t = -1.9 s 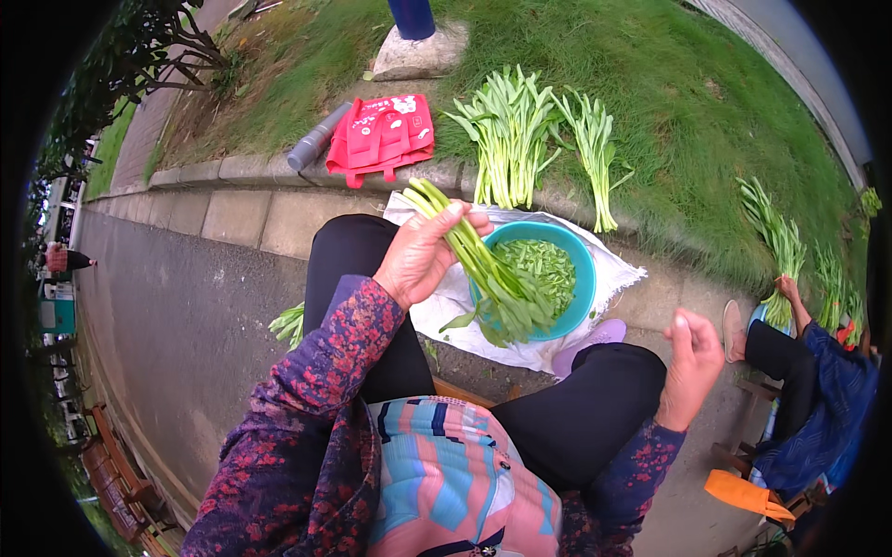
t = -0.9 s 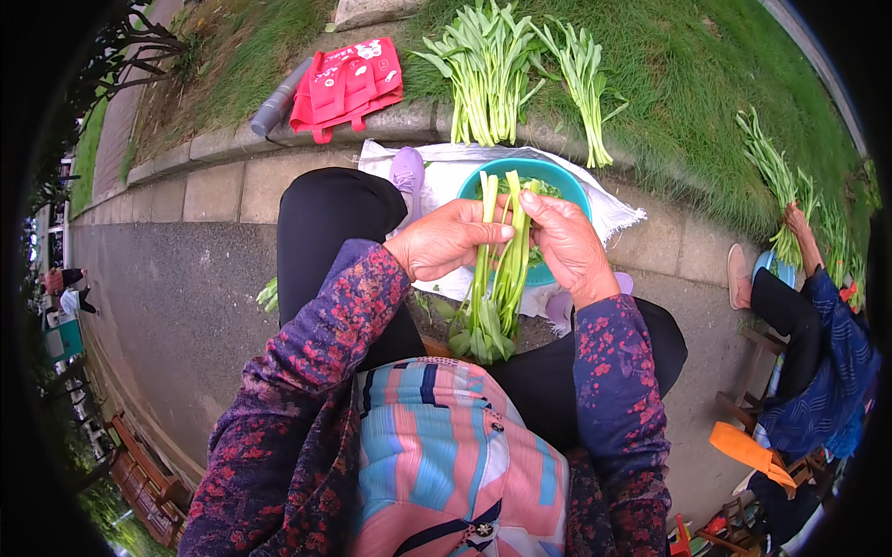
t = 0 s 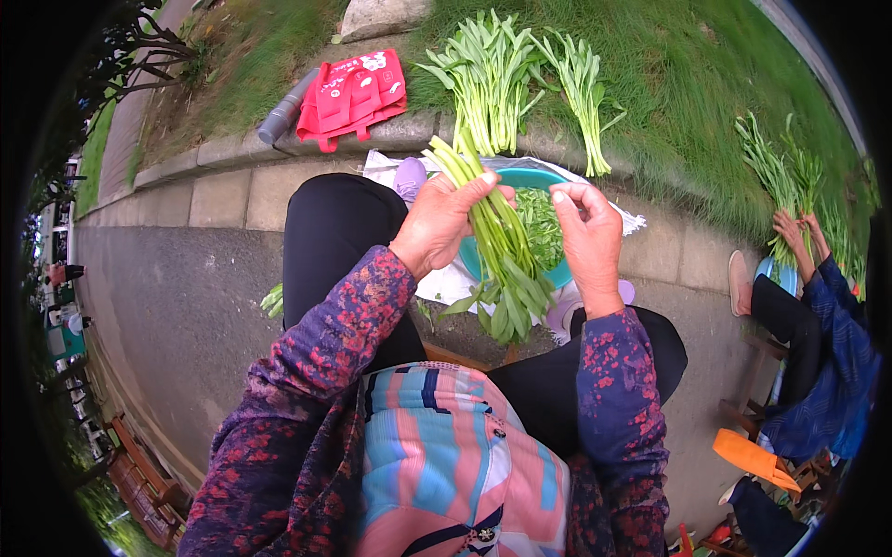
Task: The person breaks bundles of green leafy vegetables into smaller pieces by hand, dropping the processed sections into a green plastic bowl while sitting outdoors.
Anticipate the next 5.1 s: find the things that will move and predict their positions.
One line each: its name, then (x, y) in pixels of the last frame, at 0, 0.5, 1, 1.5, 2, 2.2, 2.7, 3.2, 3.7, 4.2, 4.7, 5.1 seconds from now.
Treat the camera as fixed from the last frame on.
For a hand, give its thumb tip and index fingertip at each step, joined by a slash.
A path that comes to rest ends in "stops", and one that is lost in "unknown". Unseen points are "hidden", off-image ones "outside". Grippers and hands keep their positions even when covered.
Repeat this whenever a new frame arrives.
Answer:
bunch of green leafy stalks: (495, 234) (487, 208) (486, 214) (485, 201) (474, 198) (457, 209) (421, 222) (454, 215) (493, 223) (491, 222) (488, 220) (510, 224)
left hand: (491, 176)/(498, 177) (477, 159)/(482, 157) (486, 167)/(491, 165) (413, 137)/(427, 141) (396, 123)/(419, 124) (385, 115)/(407, 123) (358, 132)/(372, 127) (381, 107)/(408, 113) (452, 127)/(474, 128) (446, 128)/(451, 121) (453, 133)/(451, 136) (503, 165)/(500, 165)
right hand: (552, 193)/(551, 189) (532, 212)/(533, 206) (533, 215)/(534, 218) (594, 196)/(591, 200) (594, 217)/(593, 218) (589, 223)/(588, 224) (579, 230)/(579, 230) (593, 212)/(588, 198) (554, 209)/(544, 206) (524, 223)/(503, 236) (531, 217)/(514, 228) (487, 258)/(515, 188)

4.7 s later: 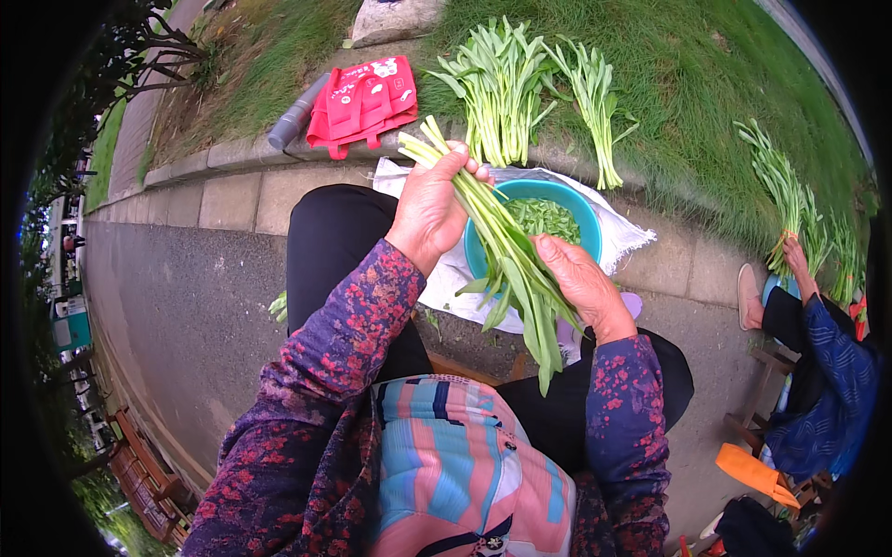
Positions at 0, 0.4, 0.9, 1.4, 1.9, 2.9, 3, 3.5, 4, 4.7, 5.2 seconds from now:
bunch of green leafy stalks: (499, 237) (521, 242) (512, 237) (526, 262) (519, 250) (522, 252) (522, 246) (526, 248) (519, 246) (513, 254) (518, 244)
left hand: (465, 147)/(462, 149) (516, 181)/(512, 181) (499, 165)/(498, 167) (528, 188)/(528, 189) (516, 181)/(515, 185) (503, 175)/(510, 182) (505, 176)/(511, 182) (512, 186)/(524, 161) (482, 161)/(490, 162) (493, 168)/(495, 179) (489, 167)/(498, 173)
right hand: (542, 235)/(525, 244) (497, 275)/(527, 204) (556, 226)/(551, 221) (560, 224)/(564, 222) (514, 245)/(530, 219) (544, 234)/(553, 202) (512, 262)/(535, 202) (517, 264)/(517, 229) (597, 215)/(597, 201) (528, 257)/(526, 252) (550, 249)/(546, 242)

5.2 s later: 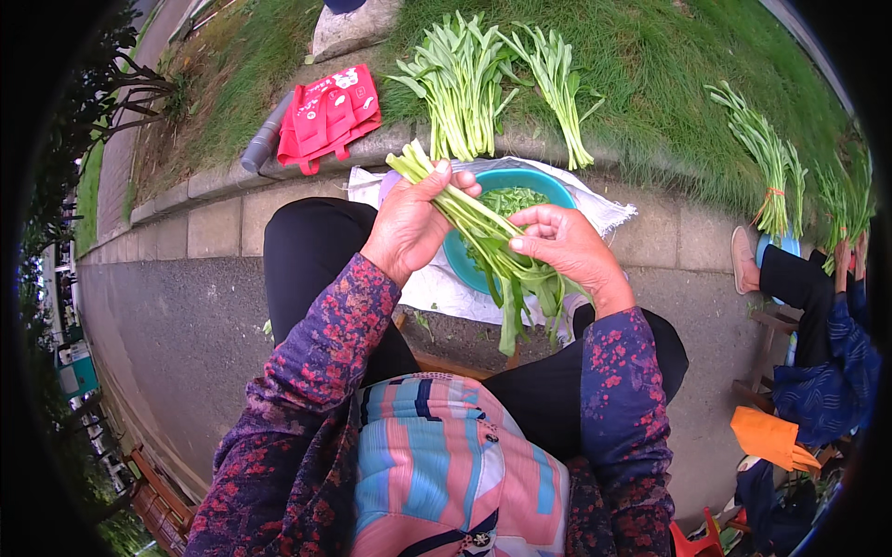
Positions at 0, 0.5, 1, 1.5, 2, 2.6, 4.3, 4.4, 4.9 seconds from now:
bunch of green leafy stalks: (484, 234) (479, 217) (473, 217) (476, 225) (464, 208) (481, 201) (486, 224) (473, 238) (433, 211)
left hand: (444, 161)/(454, 166) (435, 160)/(438, 166) (448, 163)/(451, 165) (461, 173)/(462, 158) (419, 155)/(419, 151) (500, 208)/(495, 181) (506, 234)/(508, 205) (497, 212)/(498, 195) (465, 201)/(462, 184)
right hand: (518, 235)/(514, 229) (506, 232)/(511, 227) (508, 233)/(515, 232) (529, 220)/(535, 222) (575, 194)/(576, 200) (563, 203)/(565, 194) (561, 204)/(562, 201) (614, 189)/(606, 192) (595, 206)/(588, 186)

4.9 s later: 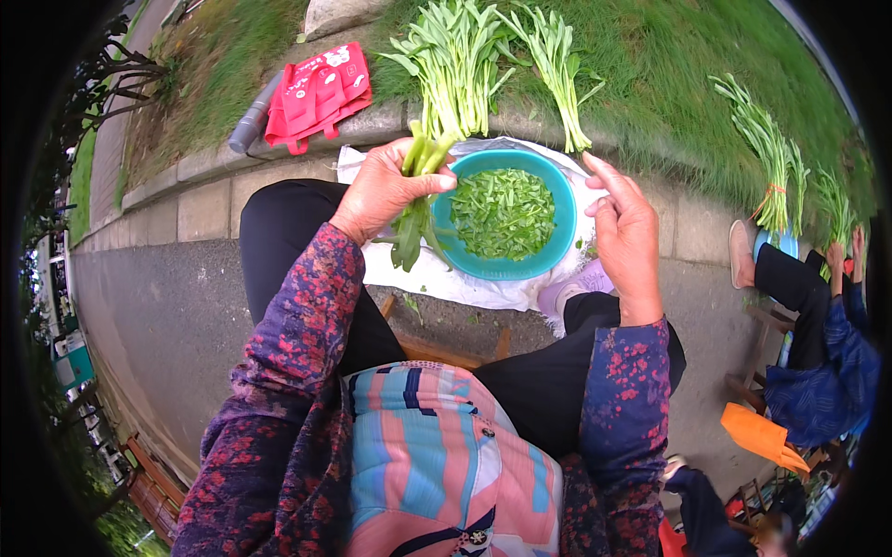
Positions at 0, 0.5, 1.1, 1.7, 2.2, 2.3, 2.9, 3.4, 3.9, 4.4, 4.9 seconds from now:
bunch of green leafy stalks: (420, 192) (458, 207) (464, 203) (469, 205) (453, 243) (449, 240) (450, 217) (534, 188) (510, 221) (531, 223) (541, 192)
left hand: (454, 182)/(451, 164) (500, 222)/(500, 199) (495, 226)/(497, 202) (502, 232)/(506, 209) (503, 217)/(512, 197) (493, 209)/(504, 190) (434, 158)/(459, 146) (544, 198)/(533, 185) (526, 177)/(526, 167) (553, 174)/(559, 139) (349, 104)/(348, 122)
right hand: (592, 191)/(585, 170) (538, 195)/(539, 183) (533, 200)/(539, 195) (533, 203)/(540, 198) (610, 163)/(608, 162) (622, 165)/(618, 159) (565, 186)/(558, 179) (583, 196)/(574, 194) (579, 205)/(575, 195) (515, 195)/(528, 166) (532, 174)/(532, 179)

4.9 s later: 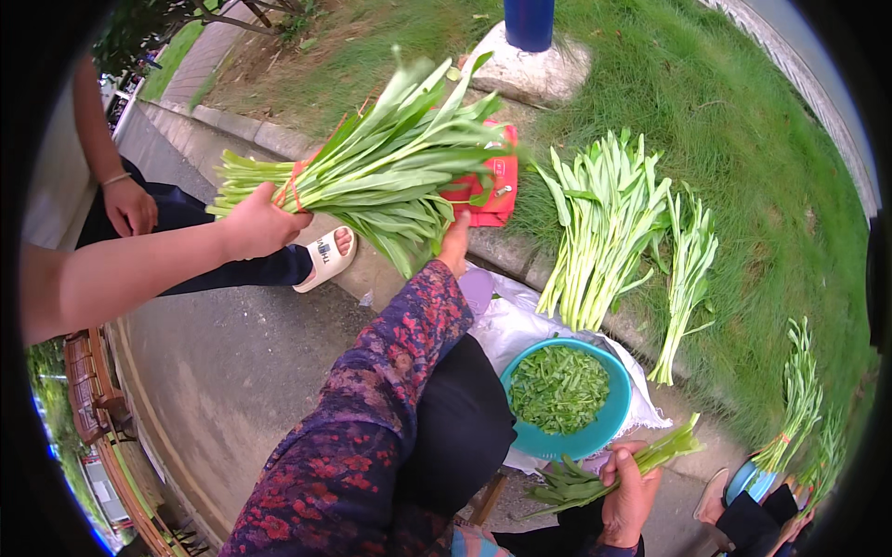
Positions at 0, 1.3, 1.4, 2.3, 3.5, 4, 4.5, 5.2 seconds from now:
bunch of green leafy stalks: (620, 468) (598, 449) (595, 449) (619, 481) (659, 439) (659, 442) (661, 445) (640, 422)
left hand: (479, 210)/(462, 219) (372, 197)/(369, 195) (376, 231)/(375, 228) (669, 464)/(659, 457) (705, 390)/(707, 394) (701, 403)/(699, 404) (696, 423)/(693, 422) (686, 367)/(697, 347)
right hand: (624, 450)/(620, 448) (610, 427)/(605, 424) (614, 432)/(609, 428) (611, 459)/(608, 448) (659, 451)/(653, 444) (654, 448)/(654, 445) (660, 444)/(655, 442) (673, 442)/(670, 442)

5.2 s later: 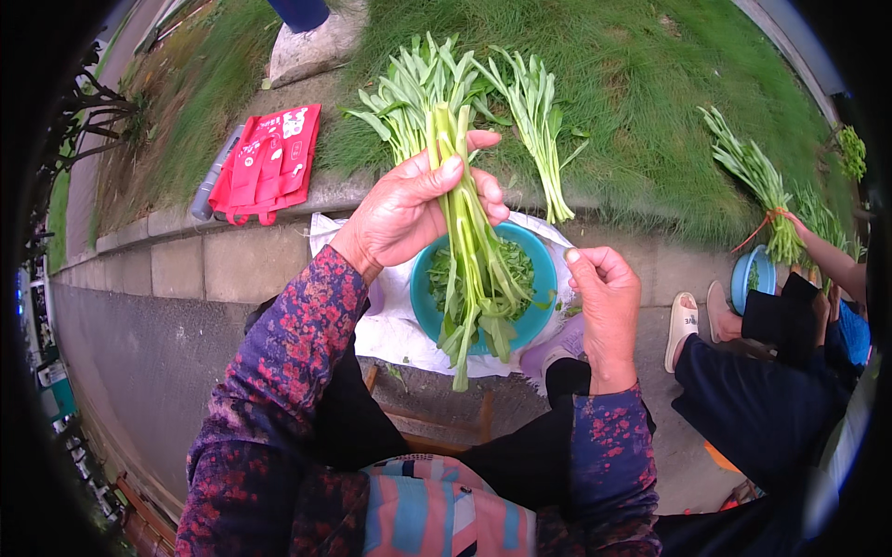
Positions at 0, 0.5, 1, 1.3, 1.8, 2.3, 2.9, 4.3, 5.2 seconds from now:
bunch of green leafy stalks: (471, 240) (487, 258) (513, 278) (516, 296) (518, 296) (481, 236) (430, 175) (470, 200) (466, 200)
left hand: (457, 156)/(495, 143) (496, 187)/(523, 179) (551, 249)/(557, 229) (560, 259)/(566, 245) (555, 247)/(560, 249) (456, 134)/(476, 147) (360, 111)/(383, 112) (415, 121)/(425, 124) (427, 128)/(436, 130)
right hand: (569, 256)/(569, 258) (543, 248)/(537, 239) (554, 232)/(562, 229) (561, 223)/(564, 230) (564, 222)/(561, 223) (563, 241)/(554, 243) (665, 268)/(652, 253) (551, 427)/(540, 430) (583, 396)/(577, 399)

